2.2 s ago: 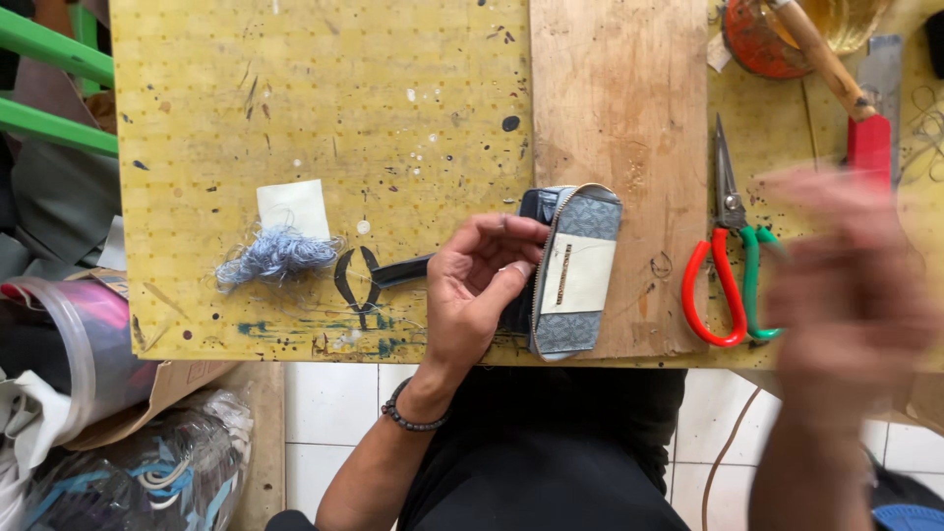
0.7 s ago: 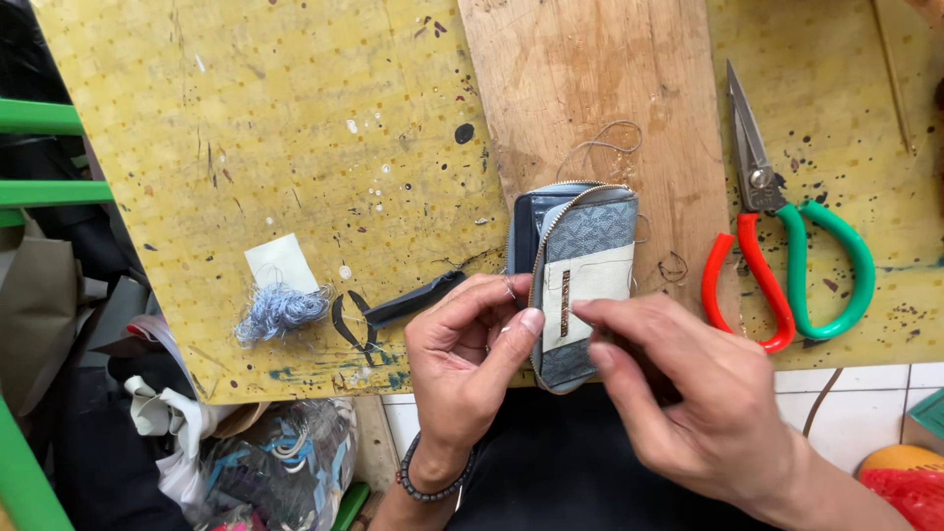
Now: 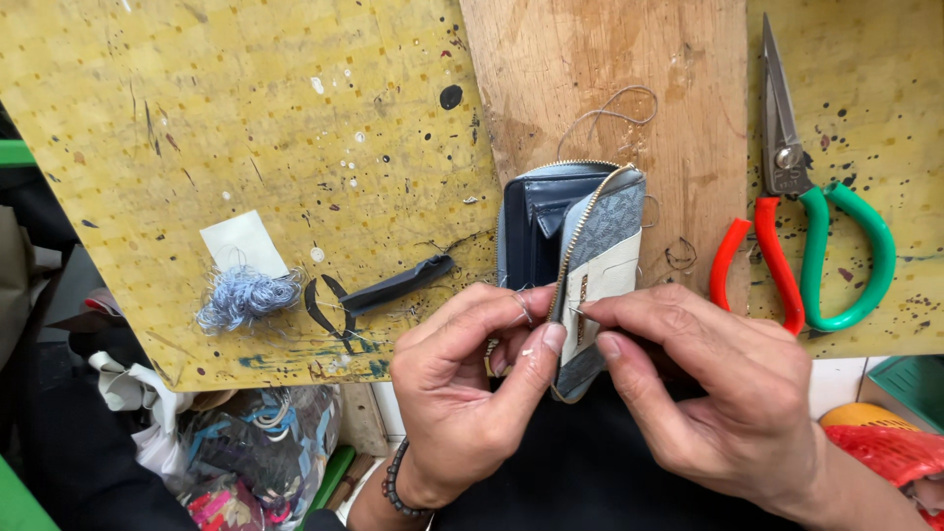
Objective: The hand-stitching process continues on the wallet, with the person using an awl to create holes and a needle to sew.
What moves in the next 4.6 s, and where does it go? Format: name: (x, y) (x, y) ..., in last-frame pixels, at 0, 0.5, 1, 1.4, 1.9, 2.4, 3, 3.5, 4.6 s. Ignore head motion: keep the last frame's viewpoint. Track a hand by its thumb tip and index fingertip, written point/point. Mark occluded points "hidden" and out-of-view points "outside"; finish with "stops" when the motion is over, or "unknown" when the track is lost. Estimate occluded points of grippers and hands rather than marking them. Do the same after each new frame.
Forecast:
blue-grey zip wallet with cream panel: (572, 273) (577, 258) (586, 258) (603, 273) (607, 270) (600, 265) (596, 278) (593, 276) (596, 284)
wooden-handled awl: (671, 372) (703, 369) (725, 341) (732, 332) (750, 326) (727, 348) (700, 374) hidden hidden
sewing needle with pale thread: (578, 311) (614, 314) (608, 315) (602, 317) hidden hidden (629, 342) (616, 360) hidden
left hand: (559, 336)/(551, 308) (591, 345)/(594, 311) (602, 351)/(601, 328) (576, 338)/(583, 330) (604, 338)/(632, 328) (621, 370)/(615, 334) (578, 349)/(555, 307) (577, 342)/(559, 280) (553, 345)/(475, 345)
right hand: (605, 345)/(593, 324) (652, 336)/(624, 330) (655, 319)/(662, 332) (669, 324)/(671, 329) (694, 324)/(702, 323) (678, 315)/(678, 319) (626, 363)/(643, 356) (630, 373)/(628, 363) outside

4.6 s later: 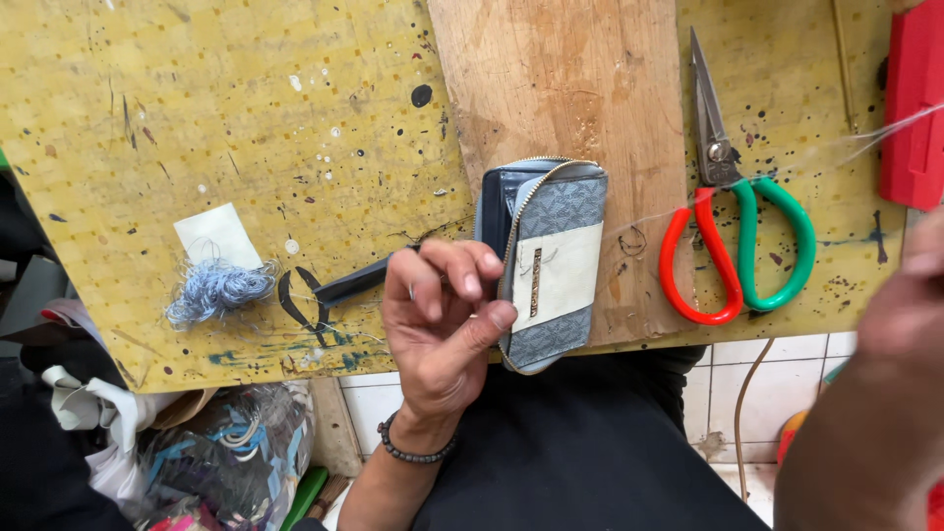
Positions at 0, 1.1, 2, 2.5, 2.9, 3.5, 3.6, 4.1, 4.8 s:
wooden-handled awl: hidden hidden (630, 337) (627, 314) (624, 294) (631, 361) (636, 361) (642, 351) (651, 338)
sewing needle with pale thread: hidden hidden (606, 321) (609, 326) (582, 319) (543, 308) (545, 308) (551, 309) (569, 308)
left hand: (507, 319)/(437, 321) (501, 293)/(505, 273) (516, 298)/(514, 288) (523, 305)/(514, 289) (518, 323)/(505, 307) (524, 335)/(511, 326) (526, 336)/(513, 325) (533, 333)/(519, 323) (552, 332)/(538, 321)
right hand: (869, 268)/(879, 286) (683, 262)/(680, 260) (559, 309)/(568, 306) (558, 316)/(565, 309) (603, 321)/(596, 261) (574, 346)/(560, 320) (575, 345)/(562, 320) (578, 334)/(569, 320) (598, 323)/(585, 313)

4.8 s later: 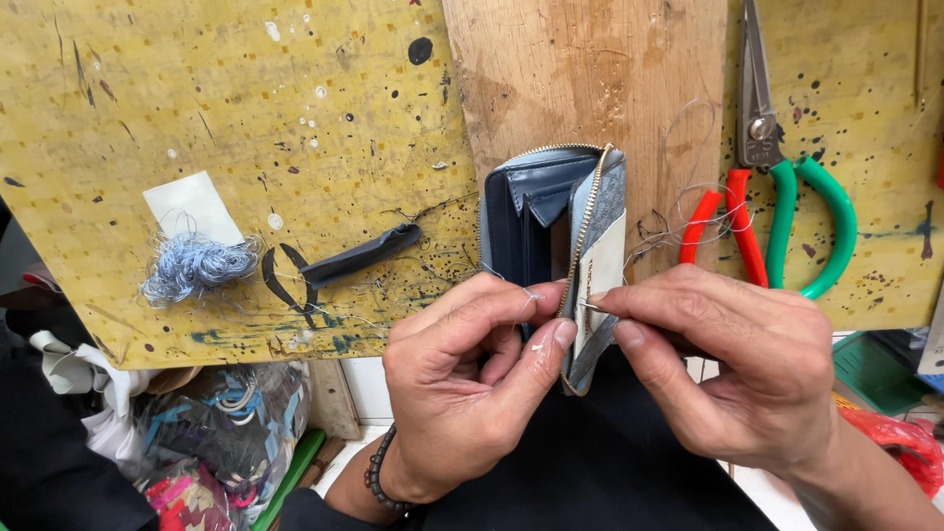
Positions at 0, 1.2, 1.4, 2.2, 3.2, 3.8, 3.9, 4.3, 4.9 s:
blue-grey zip wallet with cream panel: (558, 258) (566, 260) (595, 260) (581, 261) (541, 251) (553, 239) (562, 240) (612, 260) (581, 260)
wooden-handled awl: (681, 345) (684, 310) (716, 296) (725, 332) hidden hidden hidden (731, 313) (705, 314)
sewing needle with pale thread: (588, 305) (563, 304) (585, 306) (583, 299) (551, 298) (566, 304) (569, 305) (582, 309) (593, 303)
left hand: (570, 333)/(554, 321) (534, 326)/(486, 302) (554, 340)/(553, 317) (569, 321)/(570, 296) (539, 326)/(519, 302) (581, 330)/(581, 296) (585, 332)/(592, 298) (544, 332)/(549, 324) (576, 337)/(602, 308)
right hand: (621, 324)/(606, 312) (633, 304)/(636, 304) (664, 297)/(665, 294) (640, 296)/(643, 293) (575, 324)/(568, 308) (624, 301)/(607, 312) (627, 299)/(621, 317) (676, 299)/(675, 299) (659, 311)/(668, 312)

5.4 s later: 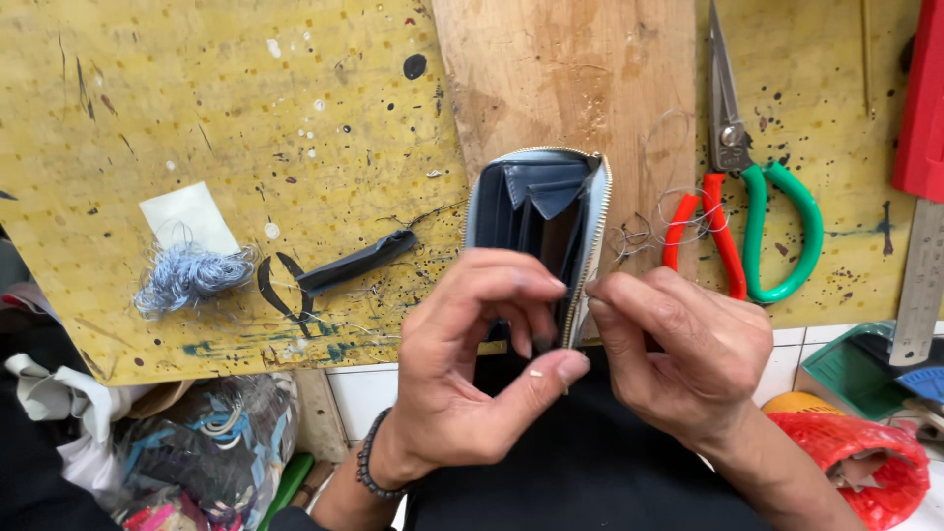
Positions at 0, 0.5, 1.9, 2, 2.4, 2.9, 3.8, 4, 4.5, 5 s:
blue-grey zip wallet with cream panel: (543, 248) (540, 259) (550, 259) (550, 259) (547, 257) (544, 257) (546, 267) stops
wooden-handled awl: (665, 328) (644, 347) hidden hidden hidden (599, 311) (634, 300) (635, 294) (657, 364) (628, 358)
sewing needle with pale thread: (588, 294) hidden hidden hidden hidden hidden hidden hidden hidden (538, 304)
left hand: (571, 345)/(548, 296) (530, 334)/(504, 287) (403, 279)/(421, 317) (426, 271)/(449, 276) (499, 292)/(492, 281) (482, 291)/(490, 280) (562, 333)/(562, 315) (564, 334)/(566, 313) (531, 328)/(518, 298) (526, 329)/(514, 303)
right hand: (608, 301)/(607, 300) (584, 344)/(597, 326) unknown

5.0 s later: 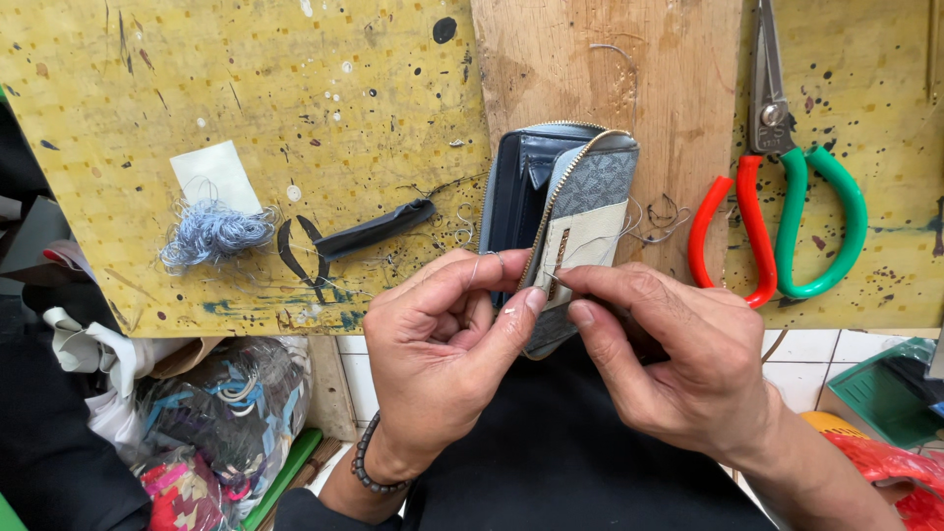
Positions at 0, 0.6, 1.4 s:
blue-grey zip wallet with cream panel: (561, 236) (565, 226) (589, 242)
wooden-handled awl: (642, 336) (680, 337) (710, 293)
sewing needle with pale thread: (552, 276) (584, 282) (563, 289)
left hand: (538, 301)/(527, 272) (569, 307)/(569, 277) (554, 321)/(544, 229)
right hand: (579, 315)/(572, 293) (615, 312)/(601, 300) (645, 295)/(644, 300)

